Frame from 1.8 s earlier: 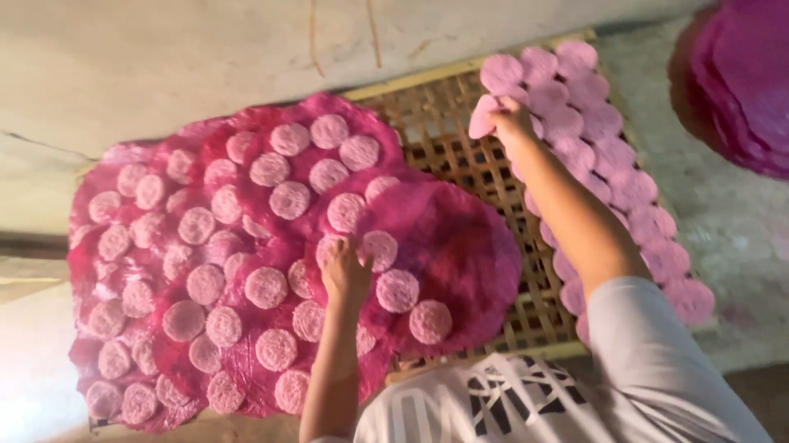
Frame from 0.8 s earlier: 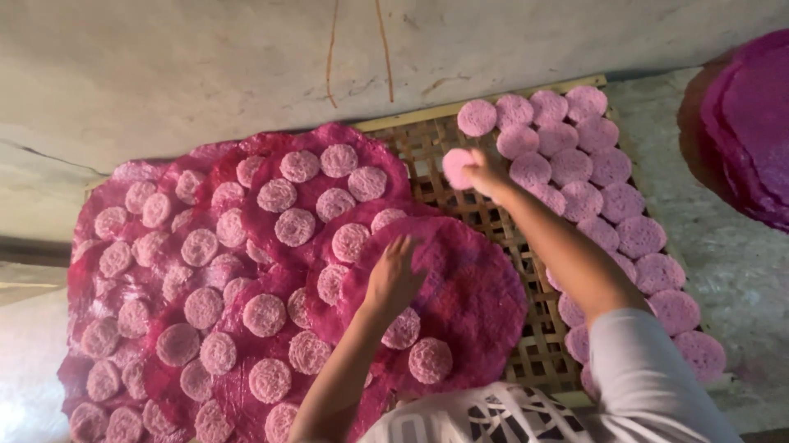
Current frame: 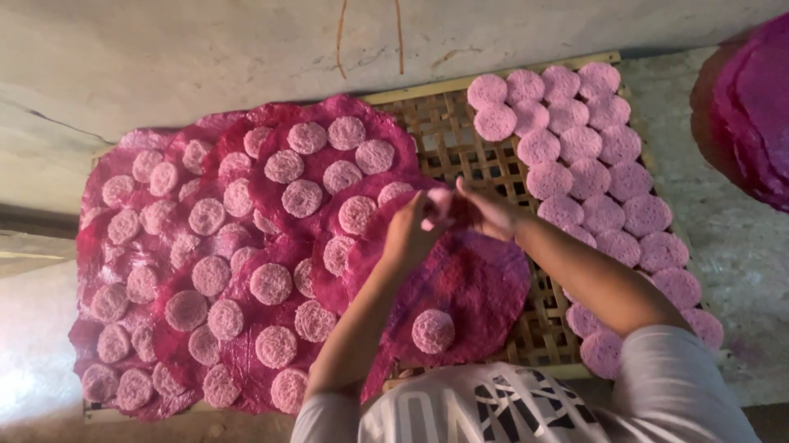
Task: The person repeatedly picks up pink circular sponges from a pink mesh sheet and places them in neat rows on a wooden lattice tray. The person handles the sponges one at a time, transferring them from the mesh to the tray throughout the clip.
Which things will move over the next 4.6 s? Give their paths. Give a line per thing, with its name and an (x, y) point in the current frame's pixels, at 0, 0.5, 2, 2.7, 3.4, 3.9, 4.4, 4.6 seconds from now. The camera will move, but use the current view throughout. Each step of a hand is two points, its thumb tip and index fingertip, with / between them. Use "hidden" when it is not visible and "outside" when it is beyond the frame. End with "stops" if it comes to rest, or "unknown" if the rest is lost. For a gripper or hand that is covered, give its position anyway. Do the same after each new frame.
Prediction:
pink round sponge: (438, 206) (501, 150) (464, 138) stops
pink round sponge: (433, 331) (433, 331) (465, 247) (477, 186) stops
pink round sponge: hidden hidden hidden hidden (404, 234) (404, 234) (457, 224) (469, 216)
pink round sponge: (396, 194) (396, 194) (396, 194) (396, 194) (396, 194) (396, 194) (343, 207) (348, 203)
round magenta mesh sheet: (444, 281) (444, 281) (402, 284) (411, 292) outside (631, 239) stops
left hand: (443, 221)/(434, 206) (405, 220)/(383, 190) (327, 309)/(331, 295) (365, 282)/(369, 271) (386, 269)/(385, 255) (388, 243)/(377, 225) (358, 217)/(343, 196) (345, 206)/(333, 186)
right hand: (457, 195)/(445, 207) (513, 146)/(515, 125) (474, 247)/(471, 240) (463, 245)/(460, 218) outside (508, 223)/(505, 208) (455, 225)/(457, 212) (469, 217)/(470, 202)

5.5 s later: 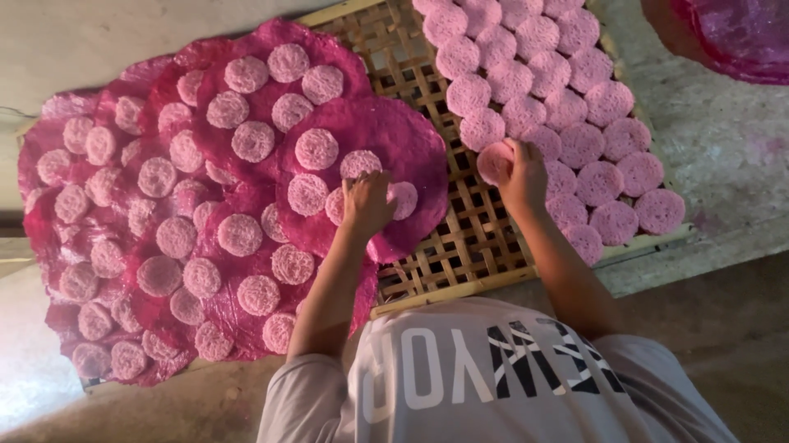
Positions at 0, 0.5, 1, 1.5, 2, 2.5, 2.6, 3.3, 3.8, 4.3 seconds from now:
pink round sponge: (497, 162) (510, 145) stops
pink round sponge: (399, 199) (486, 202) (520, 185) (521, 173) stops
pink round sponge: hidden hidden (406, 197) (528, 215) (530, 206) stops
pink round sponge: (361, 167) (361, 167) (361, 167) (373, 150) (490, 234) (557, 237) (559, 233) (540, 229) stops
pink round sponge: (317, 149) (317, 149) (317, 149) (317, 149) (317, 149) (321, 130) (315, 131) (373, 117) (412, 0) outside
pink round sponge: (307, 193) (307, 193) (307, 193) (307, 193) (307, 193) (307, 193) (307, 193) (318, 193) (326, 193) (359, 109)
left hand: (393, 199)/(392, 182) (396, 200)/(399, 176) (415, 195)/(410, 196) (386, 142)/(371, 115) (481, 209)/(482, 193) (362, 137)/(345, 114) (344, 140)/(338, 117) (358, 170)/(337, 137) (319, 187)/(305, 180) (362, 125)/(345, 118)
right hand: (502, 158)/(509, 138) (498, 200)/(502, 187) (508, 199)/(514, 184) (541, 214)/(548, 200) (516, 236)/(514, 224) (570, 238)/(586, 213) (565, 229)/(586, 203) (383, 101)/(372, 99) outside (366, 90)/(364, 101)

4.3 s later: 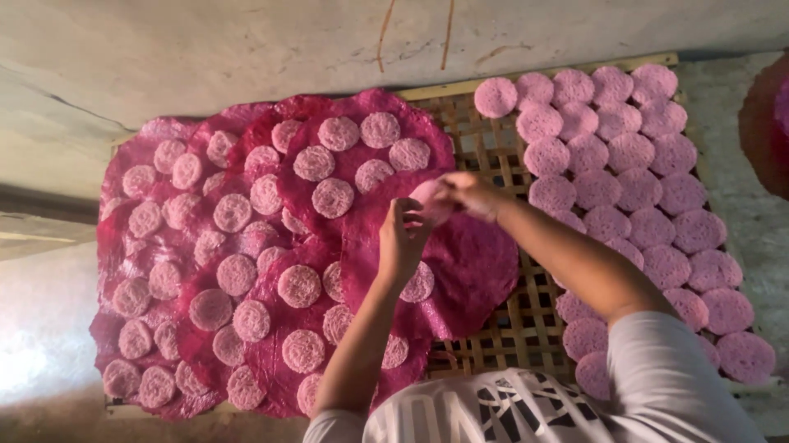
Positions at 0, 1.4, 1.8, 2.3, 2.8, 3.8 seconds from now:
pink round sponge: (429, 197) (495, 122) stops
pink round sponge: (415, 282) (505, 151) stops
pink round sponge: hidden hidden hidden (383, 287) (383, 287) (426, 252)
pink round sponge: (335, 282) (335, 282) (335, 282) (335, 282) (345, 277) (358, 270)
round magenta mesh sheet: (430, 256) (428, 244) (430, 235) outside (779, 195) (779, 195)
left hand: (431, 220)/(416, 209) (448, 293)/(435, 272) (451, 284)/(444, 268) (446, 289)/(437, 271) (368, 276)/(351, 262) (359, 265)/(351, 255)
right hand: (440, 183)/(434, 189) (511, 153)/(519, 127) (473, 175)/(473, 170) outside (781, 156)/outside (437, 245)/(434, 246)

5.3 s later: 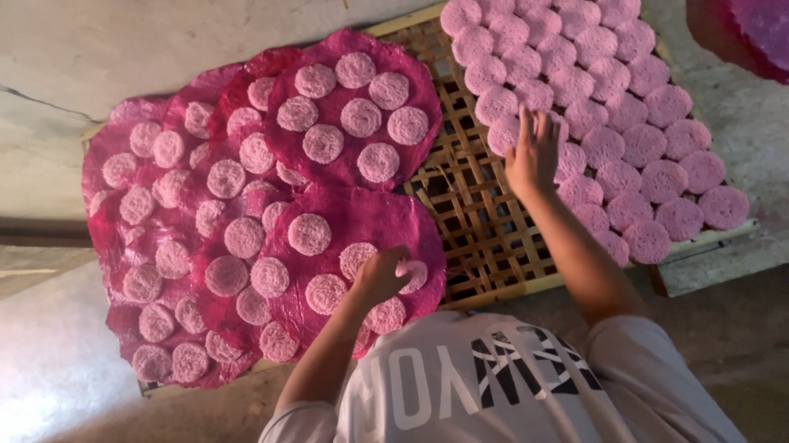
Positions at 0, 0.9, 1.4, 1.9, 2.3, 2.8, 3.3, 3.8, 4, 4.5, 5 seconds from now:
pink round sponge: (507, 135) (526, 118) stops
pink round sponge: (411, 276) (529, 162) (542, 145) stops
pink round sponge: (359, 261) (370, 255) (530, 189) (543, 178) stops
pink round sponge: (385, 314) (385, 314) (404, 296) (406, 275) (524, 216) (544, 200) (544, 200) (544, 200) (544, 200) hidden hidden
pink round sponge: (327, 294) (327, 294) (327, 294) (327, 294) (333, 264) (361, 255) (561, 238) (553, 211) (553, 211) hidden hidden
pink round sponge: (357, 317) (357, 317) (357, 317) (357, 317) (357, 317) (357, 317) (349, 295) (350, 266) (412, 214) (435, 6) (437, 7)
pink round sponge: (309, 234) (309, 234) (309, 234) (309, 234) (309, 234) (309, 234) (309, 234) (309, 234) (309, 234) (321, 215) (342, 157)
left hand: (413, 268)/(408, 254) (371, 251)/(364, 252) (402, 290)/(399, 259) (412, 285)/(408, 270) (358, 254)/(339, 229) (359, 249)/(341, 256) (364, 292)/(349, 260) (365, 270)/(356, 257) (421, 217)/(411, 197) (329, 217)/(302, 196) (356, 163)/(348, 163)
right hand: (508, 148)/(522, 118) (522, 172)/(534, 149) (532, 192)/(536, 183) (460, 251)/(459, 251) (518, 214)/(521, 205) (473, 244)/(471, 230) (547, 241)/(551, 228) (453, 241)/(438, 240) (420, 195)/(398, 197) (445, 2)/outside (378, 118)/(367, 138)

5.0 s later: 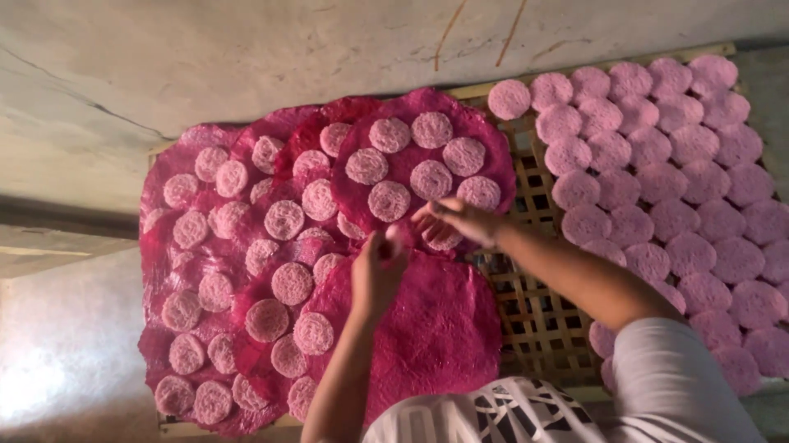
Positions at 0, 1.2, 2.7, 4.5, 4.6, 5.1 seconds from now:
pink round sponge: (392, 240) (521, 131) stops
pink round sponge: (478, 194) (478, 194) (521, 162) (531, 152) stops
pink round sponge: (464, 156) (464, 156) (432, 215) (555, 186) stops
pink round sponge: (430, 180) (430, 180) (430, 180) (408, 257) (450, 272) (544, 241)
pink round sponge: (390, 135) (390, 135) (390, 135) (390, 135) (390, 135) (324, 204)
round magenta mesh sheet: (423, 175) (371, 258) (377, 238) stops
left hand: (406, 250)/(397, 246) (309, 299)/(290, 278) (429, 214)/(420, 205) (416, 256)/(403, 248) (441, 269)/(434, 254) (322, 216)/(303, 201)
right hand: (434, 209)/(419, 223) (493, 213)/(492, 203) (525, 157)/(534, 140) (494, 244)/(483, 235) (474, 260)/(450, 262) (554, 242)/(561, 230)

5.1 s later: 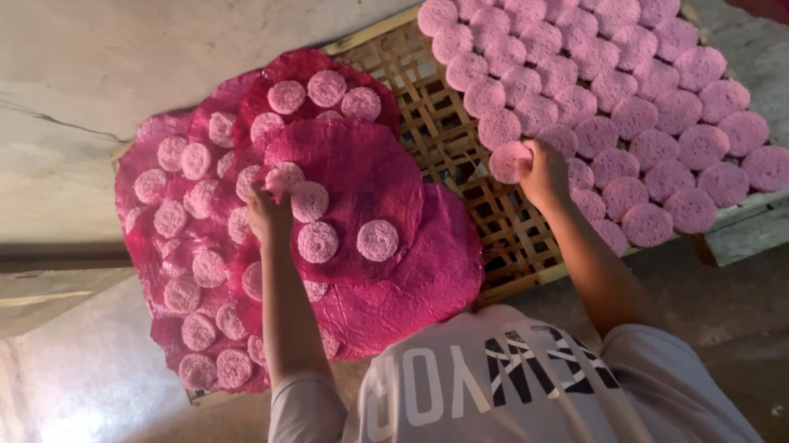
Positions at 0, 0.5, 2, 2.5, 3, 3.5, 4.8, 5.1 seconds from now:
pink round sponge: (510, 161) (535, 149) (535, 149) (535, 149) (535, 149) (535, 149) (535, 149) hidden
pink round sponge: (282, 180) (447, 196) (547, 181) (547, 181) (547, 181) (547, 181) hidden hidden
pink round sponge: (377, 240) (377, 240) (548, 217) (557, 215) (557, 215) (557, 215) hidden hidden
pink round sponge: (308, 201) (308, 201) (335, 219) (513, 251) (577, 245) (577, 245) hidden hidden
pink round sponge: (318, 241) (318, 241) (318, 241) (318, 241) (323, 238) (414, 217) (418, 3) hidden
round magenta mesh sheet: (339, 201) (339, 201) (339, 201) (339, 201) (339, 201) (339, 201) (365, 183) (449, 85)
left hand: (284, 193)/(260, 183) (418, 200)/(417, 182) (331, 213)/(318, 205) (452, 228)/(450, 218) (332, 238)/(304, 221) (410, 231)/(402, 224) (361, 212)/(313, 185) (373, 202)/(339, 179)
right hand: (520, 159)/(525, 145) (473, 184)/(452, 184) (551, 215)/(559, 194) (528, 241)/(517, 235) (595, 254)/(599, 243) (456, 223)/(439, 218) (355, 185)/(343, 158) (518, 44)/(522, 50)

